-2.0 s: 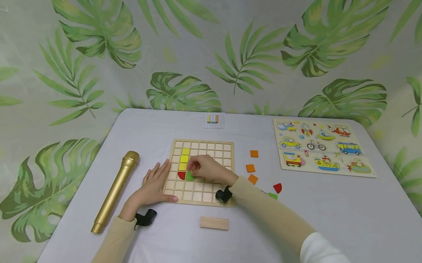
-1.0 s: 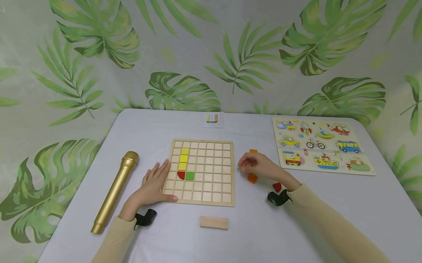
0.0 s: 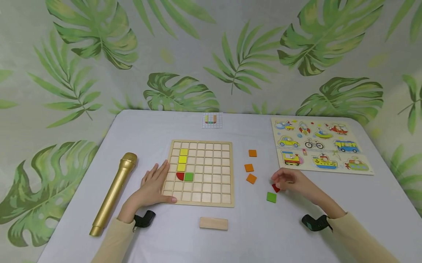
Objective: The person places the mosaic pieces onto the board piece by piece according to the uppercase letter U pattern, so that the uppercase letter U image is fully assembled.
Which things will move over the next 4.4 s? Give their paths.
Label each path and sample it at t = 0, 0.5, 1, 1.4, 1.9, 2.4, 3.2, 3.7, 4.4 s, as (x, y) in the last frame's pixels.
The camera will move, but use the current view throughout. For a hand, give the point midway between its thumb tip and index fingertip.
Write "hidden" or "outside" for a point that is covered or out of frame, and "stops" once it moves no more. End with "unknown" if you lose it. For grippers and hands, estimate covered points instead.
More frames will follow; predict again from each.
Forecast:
green square tile: (271, 197) (271, 197) (268, 197) (257, 191) (231, 178) (207, 173) (197, 176) stops
right hand: (275, 181) (273, 193) (268, 195) (258, 188) (233, 174) (209, 169) (200, 173) (201, 174) (218, 167)

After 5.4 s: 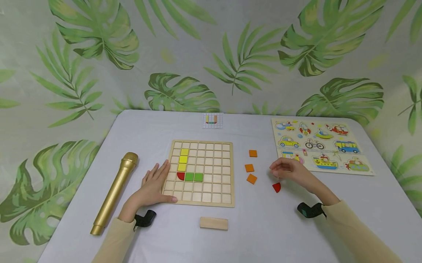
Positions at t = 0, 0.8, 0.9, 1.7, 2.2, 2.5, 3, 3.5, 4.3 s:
red quarter-circle tile: (277, 188) (276, 187) (276, 187) (276, 188) (251, 180) (235, 177) (213, 176) (207, 178) (207, 178)
right hand: (273, 170) (275, 182) (275, 184) (275, 185) (252, 177) (237, 174) (216, 172) (210, 173) (211, 170)

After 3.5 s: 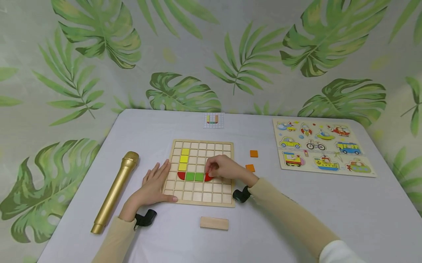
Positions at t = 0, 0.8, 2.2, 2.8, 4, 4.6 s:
orange square tile: (252, 179) (252, 179) (252, 179) (252, 178) (228, 169) (210, 168)
right hand: (210, 173) (212, 170) (257, 173) (255, 177) (230, 166) (212, 164)

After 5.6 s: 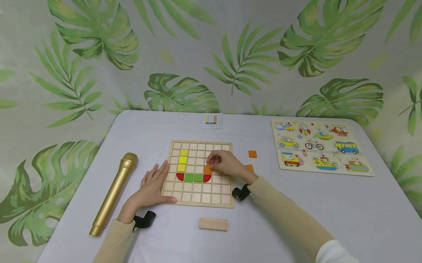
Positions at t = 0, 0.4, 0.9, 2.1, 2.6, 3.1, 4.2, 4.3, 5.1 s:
orange square tile: (249, 167) (249, 167) (249, 167) (249, 168) (249, 168) (236, 164) (208, 161) stops
right hand: (212, 165) (231, 159) (254, 154) (250, 167) (250, 167) (237, 160) (210, 158) (210, 159) (216, 154)

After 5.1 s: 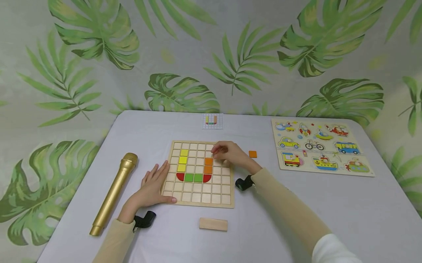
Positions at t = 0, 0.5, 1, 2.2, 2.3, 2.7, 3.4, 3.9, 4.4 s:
orange square tile: (253, 154) (253, 154) (253, 154) (251, 155) (250, 155) (240, 153) (214, 152) (209, 153) (209, 153)
right hand: (216, 154) (237, 147) (255, 145) (254, 153) (252, 153) (242, 149) (216, 149) (211, 150) (212, 152)

